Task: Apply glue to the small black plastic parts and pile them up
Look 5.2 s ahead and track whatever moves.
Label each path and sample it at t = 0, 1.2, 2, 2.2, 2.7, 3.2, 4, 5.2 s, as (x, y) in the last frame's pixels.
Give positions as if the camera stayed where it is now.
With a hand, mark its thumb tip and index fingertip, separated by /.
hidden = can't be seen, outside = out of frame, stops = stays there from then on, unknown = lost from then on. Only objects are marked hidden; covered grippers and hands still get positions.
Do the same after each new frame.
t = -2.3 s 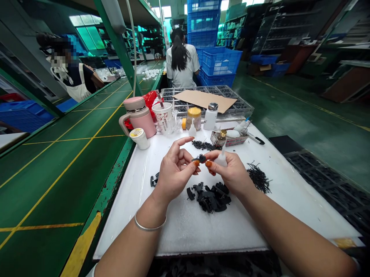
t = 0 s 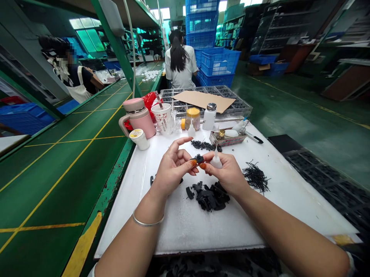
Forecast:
small black plastic part: (199, 159) (201, 162) (200, 161) (201, 161) (199, 160) (198, 162) (197, 162) (203, 168)
small white glue bottle: (216, 162) (221, 161) (217, 161) (216, 162) (216, 162) (217, 164) (217, 164) (224, 177)
left hand: (198, 161)/(192, 140) (196, 168)/(197, 140) (196, 167)/(196, 139) (197, 166)/(194, 138) (199, 163)/(201, 153) (196, 159)/(199, 159) (196, 159)/(198, 156) (205, 168)/(201, 154)
right hand: (200, 165)/(199, 163) (204, 162)/(202, 157) (199, 167)/(198, 161) (199, 166)/(200, 166) (199, 166)/(203, 166) (200, 167)/(200, 167) (201, 166)/(203, 170) (204, 174)/(210, 175)

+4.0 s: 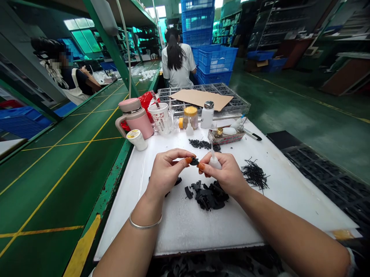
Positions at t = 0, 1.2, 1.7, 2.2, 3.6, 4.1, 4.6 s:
small black plastic part: (194, 162) (200, 167) (199, 170) (201, 172) (202, 159) stops
small white glue bottle: (214, 162) (221, 176) (222, 172) (223, 176) (223, 164) (219, 159) (217, 160)
left hand: (193, 159)/(195, 156) (202, 168)/(198, 153) (200, 172)/(196, 150) (202, 172)/(199, 149) (205, 168)/(200, 152) (199, 159)/(201, 152) (197, 157)/(199, 156)
right hand: (199, 165)/(201, 169) (201, 173)/(207, 175) (200, 173)/(205, 166) (201, 174)/(203, 168) (205, 161)/(202, 160) (207, 156)/(207, 165) (205, 157)/(209, 166)

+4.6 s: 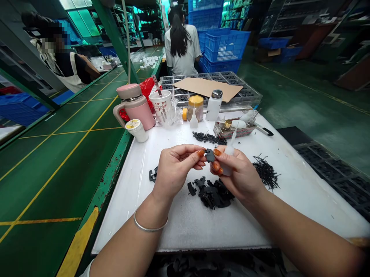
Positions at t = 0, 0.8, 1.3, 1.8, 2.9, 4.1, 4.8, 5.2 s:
small black plastic part: (210, 155) (208, 154) (208, 156) (207, 157) (203, 172) (200, 176) (204, 157) (203, 157)
small white glue bottle: (228, 156) (228, 156) (227, 158) (227, 157) (222, 162) (222, 167) (224, 158) (225, 162)
left hand: (205, 152)/(206, 150) (209, 159)/(208, 143) (210, 162)/(208, 145) (211, 162)/(209, 147) (204, 166)/(201, 168) (204, 168)/(200, 170) (207, 162)/(205, 153) (203, 160)/(200, 150)
right hand: (213, 152)/(218, 163) (209, 158)/(211, 167) (209, 158)/(211, 166) (210, 156)/(212, 167) (205, 171)/(213, 177) (203, 176)/(210, 179) (205, 161)/(208, 167) (203, 163)/(204, 166)

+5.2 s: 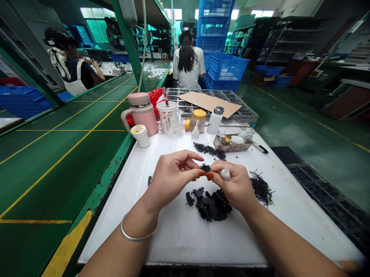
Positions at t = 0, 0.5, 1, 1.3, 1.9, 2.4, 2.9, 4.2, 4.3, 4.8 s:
small white glue bottle: (225, 175) (222, 173) (220, 176) (220, 172) (219, 174) (219, 174) (217, 174) (220, 173) stops
right hand: (205, 174)/(206, 177) (209, 179)/(211, 182) (215, 179)/(213, 179) (210, 176)/(210, 177) (205, 176)/(205, 177) (207, 177)/(209, 178) (205, 177)/(207, 177) (200, 175)/(201, 171) stops

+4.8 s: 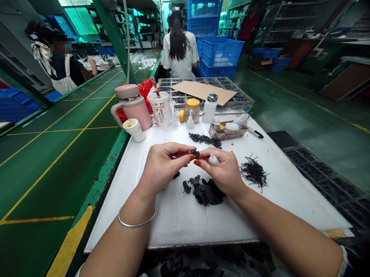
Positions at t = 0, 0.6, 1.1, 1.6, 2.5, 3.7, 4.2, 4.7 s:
left hand: (196, 156)/(196, 150) (196, 157)/(197, 150) (194, 156)/(195, 149) (194, 155)/(195, 150) (194, 157)/(196, 142) (192, 158)/(196, 136) (193, 156)/(193, 134) (192, 157)/(193, 135)
right hand: (195, 161)/(194, 158) (195, 160)/(194, 161) (194, 161)/(194, 159) (194, 161)/(194, 159) (196, 158)/(195, 157) (199, 156)/(198, 151) (196, 160)/(195, 155) (196, 158)/(196, 157)

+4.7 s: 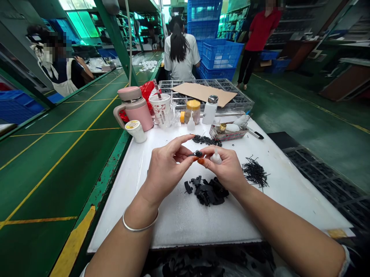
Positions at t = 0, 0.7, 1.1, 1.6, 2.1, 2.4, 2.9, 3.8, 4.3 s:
left hand: (194, 158)/(195, 136) (193, 155)/(192, 135) (193, 156)/(192, 135) (195, 158)/(194, 137) (194, 157)/(193, 136) (193, 156)/(192, 136) (193, 157)/(192, 135) (196, 159)/(196, 139) (198, 157)/(201, 156)
right hand: (198, 158)/(197, 157) (196, 163)/(198, 157) (196, 162)/(197, 157) (197, 159)/(197, 161) (196, 163)/(197, 160) (195, 165)/(197, 161) (195, 164)/(196, 161) (198, 160)/(197, 160) (199, 165)/(204, 171)

